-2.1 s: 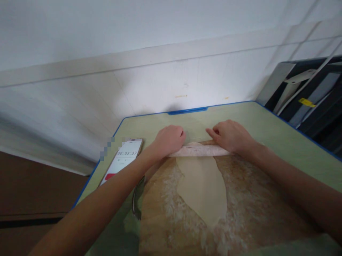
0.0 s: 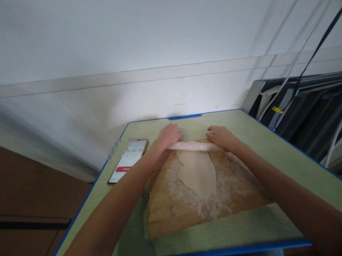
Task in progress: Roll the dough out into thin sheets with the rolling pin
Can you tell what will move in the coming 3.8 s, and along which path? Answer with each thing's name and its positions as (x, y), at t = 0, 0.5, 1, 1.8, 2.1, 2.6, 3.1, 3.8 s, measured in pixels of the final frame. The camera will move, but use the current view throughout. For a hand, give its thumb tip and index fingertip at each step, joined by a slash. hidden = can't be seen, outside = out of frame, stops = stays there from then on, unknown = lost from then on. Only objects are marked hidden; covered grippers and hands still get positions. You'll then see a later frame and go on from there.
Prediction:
floured wooden rolling pin: (194, 146) (194, 150) (196, 155) (196, 166) (197, 170) (197, 179) (199, 190) (200, 196)
left hand: (181, 135)/(179, 130) (183, 140)/(182, 136) (184, 143)/(182, 141) (186, 155)/(184, 148) (186, 162)/(184, 152) (184, 177)/(181, 161) (186, 199)/(179, 173) (161, 202)/(176, 194)
right hand: (205, 135)/(206, 131) (208, 137)/(206, 136) (209, 147)/(206, 144) (214, 168)/(211, 155) (216, 178)/(212, 162) (220, 194)/(215, 176) (225, 214)/(220, 190) (248, 201)/(225, 191)

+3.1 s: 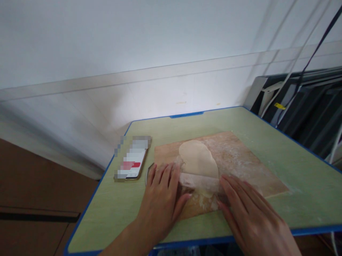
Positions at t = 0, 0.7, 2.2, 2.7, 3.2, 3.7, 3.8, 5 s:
floured wooden rolling pin: (200, 183) (201, 188) (196, 156) (196, 157) (195, 161) (195, 161) (195, 159) (196, 165)
left hand: (188, 191)/(181, 168) (165, 194)/(178, 187) (187, 159)/(179, 162) (186, 160)/(178, 162) (186, 166)/(176, 165) (184, 167)/(176, 166) (183, 166)/(176, 166) (186, 170)/(172, 168)
right hand: (225, 204)/(220, 183) (248, 193)/(225, 184) (209, 143)/(217, 154) (210, 146)/(216, 155) (214, 159)/(214, 157) (208, 148)/(213, 153) (204, 141)/(206, 145) (216, 162)/(208, 147)

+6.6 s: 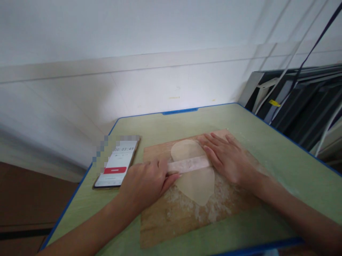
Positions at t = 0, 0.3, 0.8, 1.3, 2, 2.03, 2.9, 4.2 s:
floured wooden rolling pin: (186, 165) (188, 169) (184, 160) (182, 155) (182, 157) (182, 157) (184, 161) (195, 201)
left hand: (175, 173)/(160, 174) (176, 174)/(162, 173) (173, 168)/(159, 171) (168, 167)/(158, 170) (166, 167)/(162, 168) (166, 167)/(162, 169) (169, 164)/(157, 169) (181, 229)/(170, 202)
right hand: (206, 150)/(199, 142) (210, 160)/(204, 145) (197, 139)/(193, 130) (191, 130)/(191, 122) (192, 133)/(191, 126) (192, 133)/(191, 126) (204, 147)/(197, 141) (232, 219)/(222, 188)

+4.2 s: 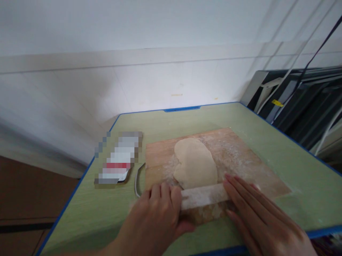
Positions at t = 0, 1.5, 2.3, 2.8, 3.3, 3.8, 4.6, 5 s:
floured wooden rolling pin: (199, 197) (186, 168) (192, 195) (192, 185) (188, 170) (190, 159) (185, 176) (184, 185)
left hand: (183, 225)/(172, 198) (184, 198)/(177, 170) (176, 213)/(183, 205) (193, 218)/(181, 186) (180, 176)/(171, 163) (173, 141)/(171, 144) (172, 157)/(174, 142) (170, 163)/(174, 146)
right hand: (236, 215)/(227, 185) (196, 152)/(187, 142) (214, 189)/(200, 166) (210, 179)/(200, 157) (203, 158)/(196, 143) (200, 146)/(192, 145) (193, 204)/(199, 168) (187, 224)/(196, 185)

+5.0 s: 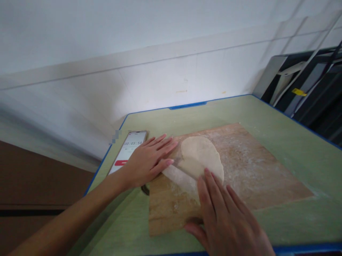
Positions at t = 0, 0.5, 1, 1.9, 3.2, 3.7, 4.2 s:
floured wooden rolling pin: (187, 183) (188, 173) (192, 166) (189, 169) (188, 173) (198, 156) (194, 175)
left hand: (173, 160)/(177, 144) (184, 143)/(185, 133) (196, 128)/(191, 131) (193, 134)/(187, 125) (180, 139)/(181, 134) (183, 126)/(180, 133) (183, 156)/(183, 140)
right hand: (189, 220)/(199, 183) (200, 203)/(199, 176) (205, 197)/(202, 170) (197, 206)/(197, 178) (202, 195)/(197, 172) (215, 148)/(207, 142) (199, 189)/(203, 159)

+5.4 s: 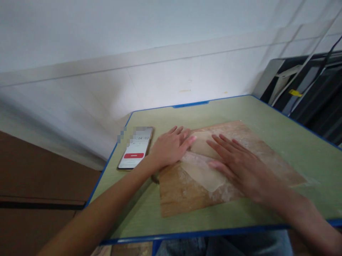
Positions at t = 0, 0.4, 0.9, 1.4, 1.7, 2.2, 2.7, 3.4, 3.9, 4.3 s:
floured wooden rolling pin: (199, 160) (199, 153) (193, 175) (187, 180) (195, 170) (197, 162) (188, 171) (189, 175) (205, 159) (201, 154)
left hand: (195, 138)/(191, 131) (198, 124)/(195, 131) (189, 152)/(186, 138) (179, 166)/(180, 147) (189, 146)/(188, 137) (200, 132)/(194, 133) (188, 145)/(189, 134) (177, 143)/(182, 138) (189, 162)/(189, 150) (192, 164)/(185, 152)
right hand: (213, 165)/(209, 144) (217, 159)/(209, 145) (194, 213)/(202, 171) (188, 225)/(195, 181) (202, 186)/(205, 160) (202, 188)/(206, 160) (191, 213)/(194, 176) (215, 201)/(196, 182) (245, 166)/(225, 155) (217, 154)/(211, 134)

